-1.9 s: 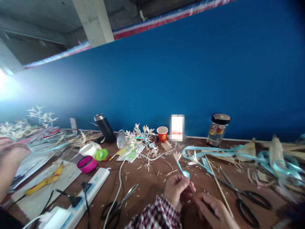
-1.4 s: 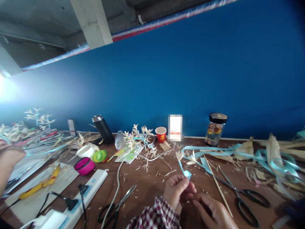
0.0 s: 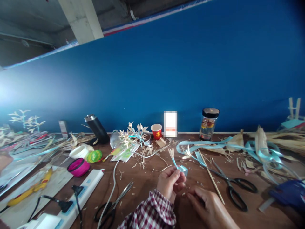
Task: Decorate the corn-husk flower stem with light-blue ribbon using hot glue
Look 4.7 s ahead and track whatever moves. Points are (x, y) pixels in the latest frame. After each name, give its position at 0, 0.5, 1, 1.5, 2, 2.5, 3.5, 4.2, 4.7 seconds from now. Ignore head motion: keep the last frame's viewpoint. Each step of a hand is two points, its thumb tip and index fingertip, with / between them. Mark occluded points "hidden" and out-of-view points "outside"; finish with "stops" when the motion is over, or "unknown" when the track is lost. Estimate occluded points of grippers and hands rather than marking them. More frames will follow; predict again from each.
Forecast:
right hand: (187, 194)/(187, 202) (187, 194)/(189, 203) (188, 191)/(191, 204) (189, 189)/(193, 207) (188, 191)/(192, 205) (189, 191)/(190, 200) (189, 192)/(190, 198) (175, 158)/(177, 164) (175, 157)/(178, 164)

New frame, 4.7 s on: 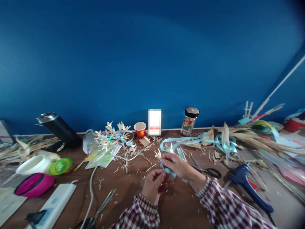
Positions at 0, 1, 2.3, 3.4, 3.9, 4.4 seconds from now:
corn-husk flower stem wrapped with light-blue ribbon: (163, 167) (163, 166) (163, 160) (163, 159) (161, 159) (159, 159)
left hand: (167, 172)/(164, 174) (167, 171)/(164, 173) (170, 167)/(165, 166) (169, 165)/(164, 163) (166, 164)/(162, 162) (164, 164)/(160, 162)
right hand: (160, 161)/(163, 166) (166, 167)/(167, 171) (185, 194)/(184, 197) (183, 189)/(183, 193) (180, 187)/(178, 190) (176, 185)/(176, 188)

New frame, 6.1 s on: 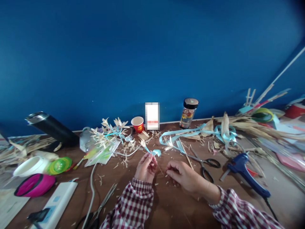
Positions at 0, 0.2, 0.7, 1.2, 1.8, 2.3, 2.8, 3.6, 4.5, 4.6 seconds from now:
corn-husk flower stem wrapped with light-blue ribbon: (149, 152) (150, 151) (150, 151) (150, 151) (145, 150) (146, 150) (142, 151) (142, 149) (145, 148) (145, 148)
left hand: (151, 156)/(150, 153) (152, 155)/(152, 152) (152, 156)/(151, 153) (153, 156)/(151, 153) (147, 154)/(145, 151) (150, 153)/(147, 153) (146, 154)/(143, 152) (145, 154)/(143, 153) (147, 154)/(145, 153) (147, 154)/(146, 153)
right hand: (167, 172)/(169, 176) (166, 171)/(167, 175) (165, 180)/(164, 180) (169, 181)/(165, 179) (189, 168)/(186, 170) (185, 170)/(186, 171) unknown

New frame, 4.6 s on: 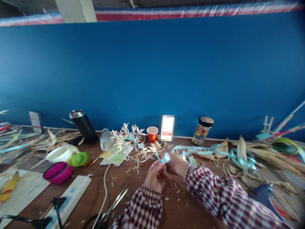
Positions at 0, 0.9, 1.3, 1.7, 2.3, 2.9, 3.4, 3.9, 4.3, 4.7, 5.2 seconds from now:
corn-husk flower stem wrapped with light-blue ribbon: (158, 157) (158, 158) (159, 158) (159, 158) (170, 165) (171, 165) (175, 169) (177, 168) stops
left hand: (163, 162)/(160, 161) (162, 162)/(160, 161) (162, 162)/(160, 161) (164, 162)/(162, 163) (176, 170)/(173, 172) (177, 171)/(174, 172) (180, 173)/(179, 179) (182, 175)/(180, 176) stops

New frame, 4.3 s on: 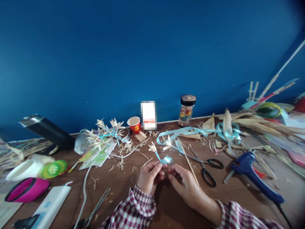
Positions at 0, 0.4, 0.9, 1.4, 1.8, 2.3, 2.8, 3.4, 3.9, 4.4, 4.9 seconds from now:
corn-husk flower stem wrapped with light-blue ribbon: (159, 158) (159, 158) (160, 159) (157, 158) (149, 153) (140, 150) (141, 151) (141, 151) (157, 158) (162, 161) (164, 163)
left hand: (163, 163)/(163, 164) (163, 163)/(162, 164) (164, 164)/(162, 165) (161, 162)/(159, 163) (152, 158)/(151, 157) (143, 155)/(142, 154) (143, 156)/(143, 155) (144, 156)/(143, 155) (161, 163)/(159, 164) (167, 166)/(164, 169) (169, 168)/(165, 169)
right hand: (170, 176)/(168, 178) (170, 177)/(168, 180) (169, 177)/(167, 180) (168, 178)/(166, 181) (167, 184)/(164, 186) (166, 196)/(164, 192) (168, 198)/(165, 197) (167, 194)/(165, 195) (166, 176)/(162, 171) (170, 170)/(168, 173) (172, 169)/(174, 177)

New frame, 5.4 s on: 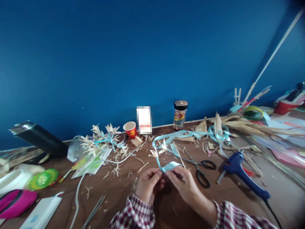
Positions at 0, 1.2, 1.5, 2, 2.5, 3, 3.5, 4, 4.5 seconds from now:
corn-husk flower stem wrapped with light-blue ribbon: (160, 165) (160, 166) (160, 167) (159, 167) (156, 165) (152, 164) (145, 163) (164, 174) (159, 167)
left hand: (164, 171)/(161, 171) (163, 171)/(161, 172) (163, 171)/(161, 173) (163, 171)/(162, 176) (159, 168)/(159, 172) (157, 167)/(156, 174) (150, 164)/(151, 172) (167, 180)/(165, 182) (161, 172)/(161, 175)
right hand: (167, 172)/(170, 181) (167, 173)/(164, 172) (168, 172)/(165, 170) (169, 169)/(168, 172) (172, 166)/(173, 169) (188, 142)/(189, 141) (115, 137)/(115, 141) (155, 132)/(154, 135) (171, 152)/(171, 153)

